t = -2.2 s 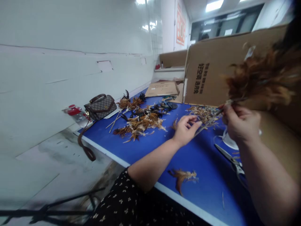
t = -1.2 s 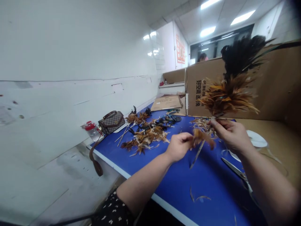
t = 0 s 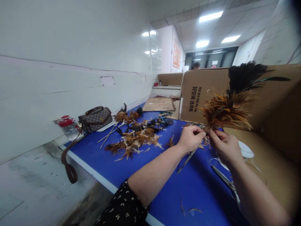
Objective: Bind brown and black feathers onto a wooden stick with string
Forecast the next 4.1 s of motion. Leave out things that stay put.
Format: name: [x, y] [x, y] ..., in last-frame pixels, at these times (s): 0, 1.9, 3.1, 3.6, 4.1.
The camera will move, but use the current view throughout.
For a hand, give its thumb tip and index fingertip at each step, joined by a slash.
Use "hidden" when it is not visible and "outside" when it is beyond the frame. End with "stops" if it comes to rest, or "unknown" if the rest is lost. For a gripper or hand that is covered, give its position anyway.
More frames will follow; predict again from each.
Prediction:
wooden stick bound with brown and black feathers: [225, 111] [183, 100] [197, 101] [216, 108] [215, 109]
small brown feather tuft: [170, 142] hidden [208, 118] [213, 118] hidden
left hand: [207, 133]/[205, 135] [182, 115]/[180, 118] [190, 119]/[188, 123] [204, 123]/[203, 130] [204, 123]/[201, 129]
right hand: [207, 129]/[208, 140] [188, 151]/[192, 152] [198, 123]/[203, 125] stops

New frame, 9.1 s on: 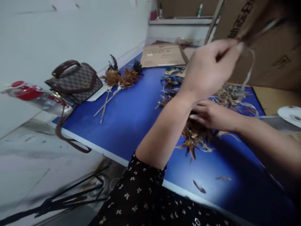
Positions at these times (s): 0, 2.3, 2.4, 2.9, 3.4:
wooden stick bound with brown and black feathers: hidden [286, 30] [288, 28] [294, 24] [300, 15]
pile of brown and black feathers: [195, 126] [205, 119] stops
right hand: [191, 118]/[182, 112] outside outside [236, 154]/[253, 139] [220, 117]/[222, 106]

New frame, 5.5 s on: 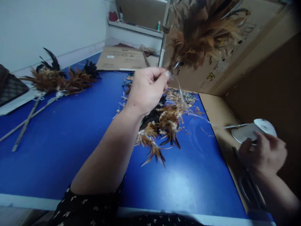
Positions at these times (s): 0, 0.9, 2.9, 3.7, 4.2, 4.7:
wooden stick bound with brown and black feathers: [195, 39] [189, 39] [222, 121] [219, 121] [214, 118] [197, 75]
white spool of string: [254, 132] [243, 133] [243, 133] [243, 133] [243, 133] hidden
small brown feather tuft: hidden [172, 129] hidden [213, 136] [208, 135] hidden
left hand: [172, 72]/[168, 83] [173, 64]/[168, 80] [205, 135]/[194, 142] [206, 137]/[194, 144] [198, 129]/[189, 138] [185, 98]/[176, 107]
right hand: [243, 138]/[251, 129] [176, 130]/[171, 130] unknown

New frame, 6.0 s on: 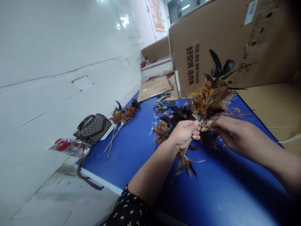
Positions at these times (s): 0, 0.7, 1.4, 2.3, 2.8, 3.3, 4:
wooden stick bound with brown and black feathers: [209, 102] [211, 101] [215, 98] [219, 102] [231, 108] [213, 102] [194, 96]
small brown feather tuft: [199, 137] [212, 128] [216, 119] hidden hidden hidden hidden
left hand: [205, 119]/[200, 128] [207, 118]/[200, 128] [211, 117]/[205, 130] [215, 123]/[207, 132] [213, 134]/[207, 140] unknown

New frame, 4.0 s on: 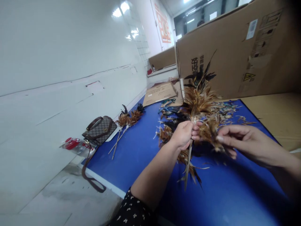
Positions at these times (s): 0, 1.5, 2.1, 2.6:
wooden stick bound with brown and black feathers: [198, 102] [215, 113] [216, 113] [204, 110]
small brown feather tuft: [212, 133] [223, 128] hidden hidden
left hand: [199, 124]/[201, 125] [216, 134]/[208, 136] [219, 136]/[211, 138] [212, 129]/[206, 134]
right hand: [216, 140]/[218, 145] [212, 131]/[213, 128] [210, 129]/[215, 133] [213, 128]/[217, 130]

